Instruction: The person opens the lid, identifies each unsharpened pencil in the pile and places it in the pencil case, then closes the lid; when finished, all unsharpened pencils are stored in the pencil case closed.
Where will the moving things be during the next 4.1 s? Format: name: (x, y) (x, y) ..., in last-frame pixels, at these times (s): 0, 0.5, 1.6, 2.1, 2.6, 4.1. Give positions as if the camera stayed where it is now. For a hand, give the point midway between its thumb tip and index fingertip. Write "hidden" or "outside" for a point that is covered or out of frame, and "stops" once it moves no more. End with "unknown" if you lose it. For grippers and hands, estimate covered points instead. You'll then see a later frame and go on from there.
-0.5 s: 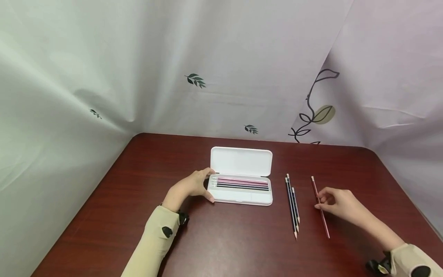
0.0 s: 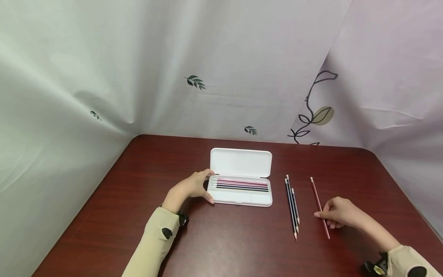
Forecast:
red unsharpened pencil: (320, 208) (313, 191) (253, 165) (239, 179) hidden hidden
white hinged pencil case: (240, 178) (240, 178) (240, 178) (240, 178) (240, 178) (239, 188)
right hand: (320, 220) (313, 203) (254, 175) (248, 184) (249, 168) (243, 194)

